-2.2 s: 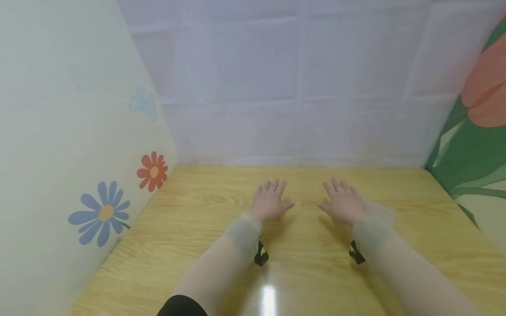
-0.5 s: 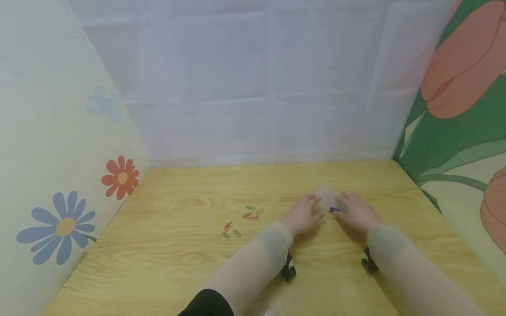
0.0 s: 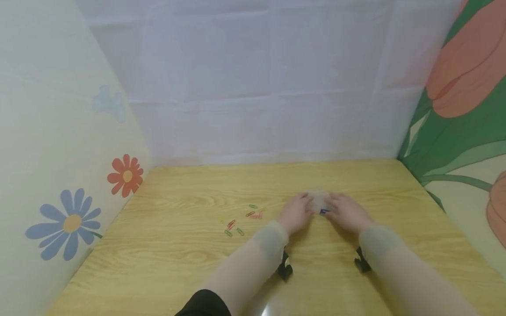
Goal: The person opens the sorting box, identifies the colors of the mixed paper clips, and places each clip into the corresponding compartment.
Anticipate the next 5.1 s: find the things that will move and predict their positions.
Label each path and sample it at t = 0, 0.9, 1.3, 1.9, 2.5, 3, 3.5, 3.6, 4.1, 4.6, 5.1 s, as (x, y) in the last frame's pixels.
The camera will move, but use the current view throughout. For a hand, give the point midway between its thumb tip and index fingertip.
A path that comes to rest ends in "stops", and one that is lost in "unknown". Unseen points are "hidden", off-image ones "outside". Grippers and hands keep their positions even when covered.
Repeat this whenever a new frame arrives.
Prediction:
clear plastic sorting box: (323, 203) (300, 209) (295, 213) (294, 214) (301, 213) stops
left hand: (305, 203) (279, 212) (275, 215) unknown
right hand: (317, 205) (293, 212) (288, 216) (287, 217) (295, 221) (298, 221) (298, 221) (298, 221) (299, 214) (300, 227) (300, 226)

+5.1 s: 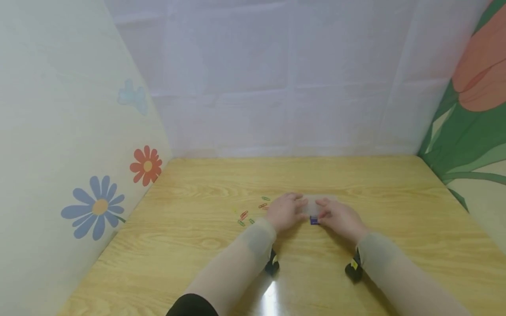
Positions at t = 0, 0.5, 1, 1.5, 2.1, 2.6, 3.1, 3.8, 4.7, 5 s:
right hand: (310, 220) (309, 215) (312, 209) (314, 210) (315, 210) (314, 210) (314, 209) (315, 206) (317, 189) (321, 184)

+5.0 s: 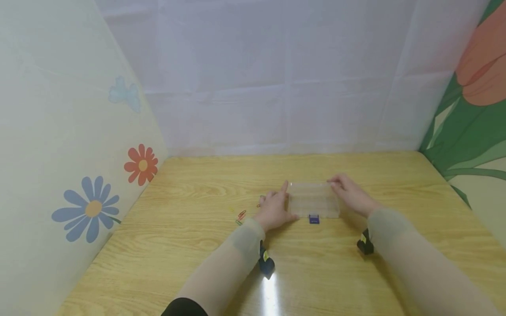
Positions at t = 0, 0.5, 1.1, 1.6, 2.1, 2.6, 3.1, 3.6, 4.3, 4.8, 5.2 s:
right hand: (321, 182) (323, 176) (326, 172) (326, 170) (325, 172) (321, 177) (315, 198) (318, 201) stops

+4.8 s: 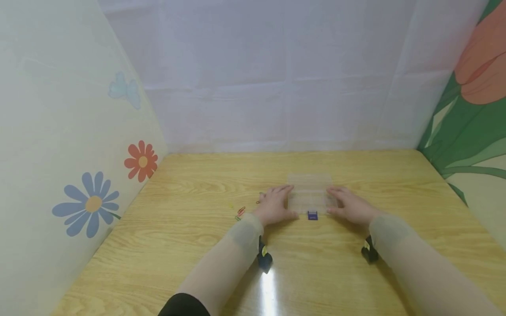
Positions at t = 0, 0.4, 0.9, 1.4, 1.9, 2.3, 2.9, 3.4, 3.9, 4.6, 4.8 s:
yellow paper clip: (232, 207) (232, 207) (232, 207) (232, 207) (232, 207) (232, 207) (231, 207) (231, 207) (232, 206) (249, 195) (257, 193)
left hand: (288, 200) (279, 197) (262, 193) (243, 192) (227, 193) (222, 201) (223, 205) (223, 207) (223, 207) (238, 196) (248, 194)

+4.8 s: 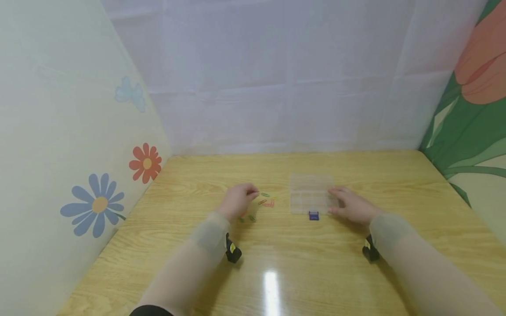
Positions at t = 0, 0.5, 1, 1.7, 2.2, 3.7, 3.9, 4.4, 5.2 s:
yellow paper clip: (259, 193) (280, 192) (298, 191) (312, 192) (316, 195) hidden hidden hidden hidden
left hand: (250, 194) (271, 192) (289, 191) (304, 193) (308, 196) (296, 196) (290, 195) (276, 195) (255, 196)

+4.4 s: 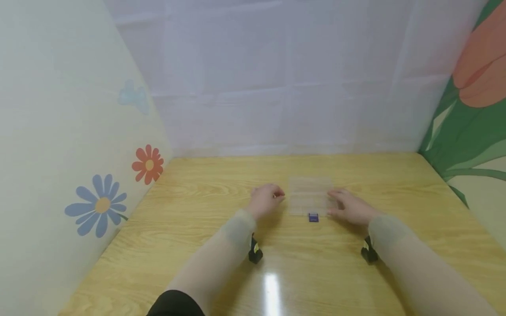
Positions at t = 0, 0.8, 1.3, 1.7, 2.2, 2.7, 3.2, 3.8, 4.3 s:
green paper clip: (241, 220) (241, 220) (241, 220) (241, 220) (242, 220) (243, 216) (257, 206) (276, 199) (284, 195)
left hand: (276, 196) (255, 197) (239, 203) (234, 215) (234, 221) (235, 216) (247, 206) (267, 199) (274, 197)

